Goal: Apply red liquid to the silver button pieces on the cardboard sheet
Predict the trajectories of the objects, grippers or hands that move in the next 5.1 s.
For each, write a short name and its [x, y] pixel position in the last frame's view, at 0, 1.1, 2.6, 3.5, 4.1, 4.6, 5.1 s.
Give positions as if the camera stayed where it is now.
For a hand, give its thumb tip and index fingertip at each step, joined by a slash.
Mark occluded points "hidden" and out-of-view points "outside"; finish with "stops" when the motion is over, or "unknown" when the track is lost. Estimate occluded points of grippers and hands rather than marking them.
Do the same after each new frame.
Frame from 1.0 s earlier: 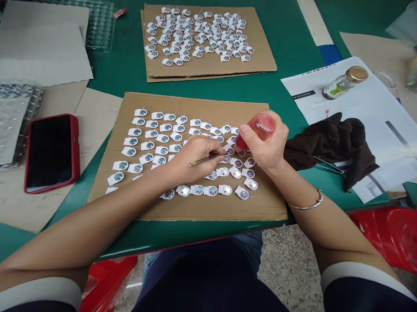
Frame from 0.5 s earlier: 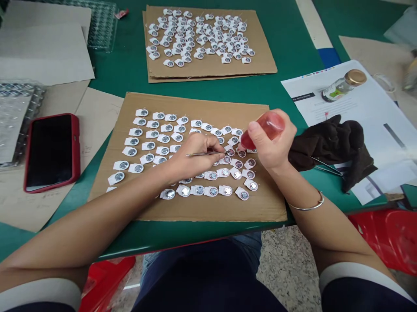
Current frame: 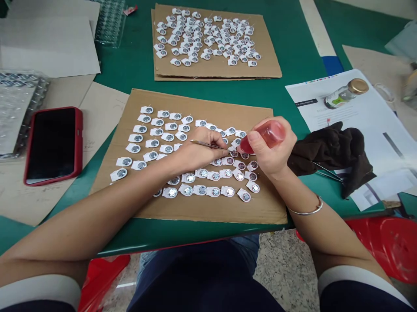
red squeeze bottle with needle tip: [264, 137] [261, 136] hidden [305, 114] [297, 116] stops
metal tweezers: [209, 145] [208, 144] [201, 138] [45, 117] [59, 114] [70, 115] [70, 116]
left hand: [228, 153]/[226, 154] [228, 152]/[226, 153] [232, 146]/[230, 143] [90, 105]/[91, 105] [88, 109]/[91, 107] [106, 113]/[105, 109] [114, 115]/[110, 108]

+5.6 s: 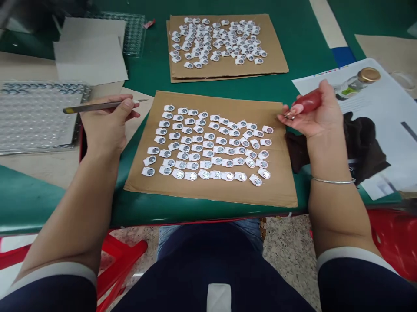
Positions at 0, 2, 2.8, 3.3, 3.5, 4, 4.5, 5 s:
red squeeze bottle with needle tip: [308, 102] [317, 128] [346, 79] [341, 88] [334, 92] [327, 94] [283, 109] [271, 114]
metal tweezers: [104, 106] hidden [227, 137] [231, 131] [231, 131] [232, 138] [236, 162] [237, 166]
right hand: [324, 80]/[305, 96] [348, 102]/[319, 117] [416, 33]/[339, 79] [385, 62]/[344, 80] [377, 63]/[350, 80] [371, 66]/[331, 86] [273, 104]/[276, 104] [257, 112]/[265, 111]

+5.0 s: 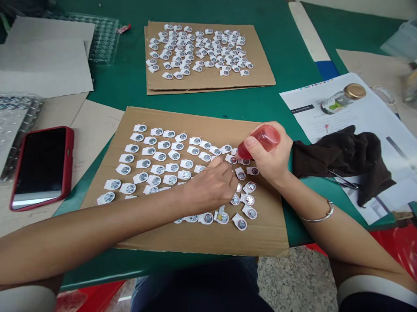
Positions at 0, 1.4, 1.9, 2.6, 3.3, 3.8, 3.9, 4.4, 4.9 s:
red squeeze bottle with needle tip: [259, 141] [259, 142] [260, 141] [264, 141] [268, 145] [270, 145] [269, 145] [269, 149] [268, 151]
metal tweezers: [223, 199] [224, 201] [224, 201] [219, 187] [216, 160] [214, 153] stops
left hand: [230, 178]/[228, 182] [229, 176]/[227, 182] [230, 177]/[228, 182] [225, 174]/[227, 179] [229, 163]/[231, 166] stops
right hand: [243, 140]/[253, 137] [244, 139]/[254, 136] [246, 137]/[256, 134] [247, 139]/[259, 133] [248, 147]/[262, 136] [254, 144]/[265, 137] [253, 144]/[265, 137] [249, 150]/[262, 141] [249, 150]/[263, 141]

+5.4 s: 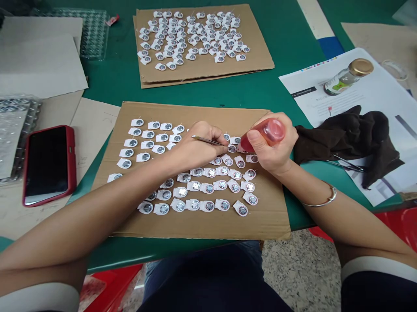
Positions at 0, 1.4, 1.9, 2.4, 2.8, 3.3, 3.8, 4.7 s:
red squeeze bottle with needle tip: [263, 135] [261, 136] [260, 136] [303, 104] [295, 107] [287, 112] [280, 113] [265, 118]
metal tweezers: [210, 141] [209, 139] [209, 139] [200, 130] [209, 141] [217, 143] [220, 154] [227, 177]
left hand: [226, 150]/[227, 150] [226, 149]/[227, 150] [226, 149]/[227, 149] [226, 137]/[224, 136] [229, 141]/[230, 141] [230, 143]/[236, 142] [228, 149]/[235, 153] [235, 153]/[232, 160]
right hand: [246, 136]/[257, 126] [244, 136]/[254, 127] [243, 137]/[254, 128] [328, 78]/[301, 96] [303, 88]/[287, 98] [285, 98]/[281, 107] [275, 108]/[271, 103] [250, 114]/[260, 112]

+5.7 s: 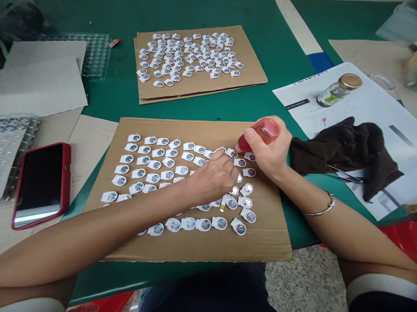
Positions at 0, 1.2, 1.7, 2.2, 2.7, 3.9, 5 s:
red squeeze bottle with needle tip: [259, 134] [262, 133] [264, 134] [265, 136] [269, 138] [264, 143] [263, 143]
metal tweezers: [225, 193] [222, 186] [216, 164] [215, 158] [214, 157] [214, 153] [212, 152]
left hand: [231, 168]/[228, 177] [228, 168]/[227, 174] [225, 161]/[232, 163] [226, 157]/[231, 160] [227, 158]/[231, 160] stops
right hand: [244, 130]/[255, 128] [247, 131]/[258, 126] [247, 133]/[260, 127] [246, 136]/[260, 131] [255, 134]/[265, 131] [248, 140]/[260, 135] [247, 142]/[259, 136]

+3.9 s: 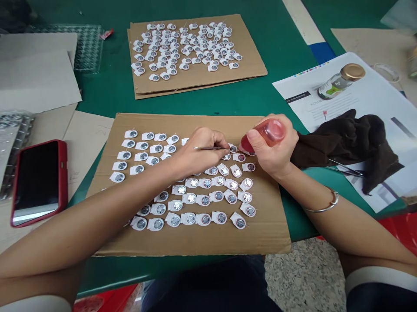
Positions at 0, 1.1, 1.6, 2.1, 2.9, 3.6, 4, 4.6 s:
red squeeze bottle with needle tip: [263, 136] [262, 137] [260, 136] [275, 127] [272, 109] [279, 102] [271, 109] hidden
metal tweezers: [212, 148] [211, 147] [210, 145] [210, 140] [183, 146] [198, 157] [201, 156] [207, 172]
left hand: [228, 151]/[228, 154] [228, 151]/[227, 153] [227, 150]/[227, 152] [228, 148]/[227, 148] [203, 147]/[204, 146] [214, 154]/[217, 154] [216, 154]/[218, 153] [213, 161]/[216, 165]
right hand: [247, 134]/[259, 128] [246, 135]/[258, 129] [244, 135]/[256, 129] [277, 117]/[271, 120] [291, 77]/[272, 99] [289, 74]/[279, 96] [278, 86]/[271, 102] unknown

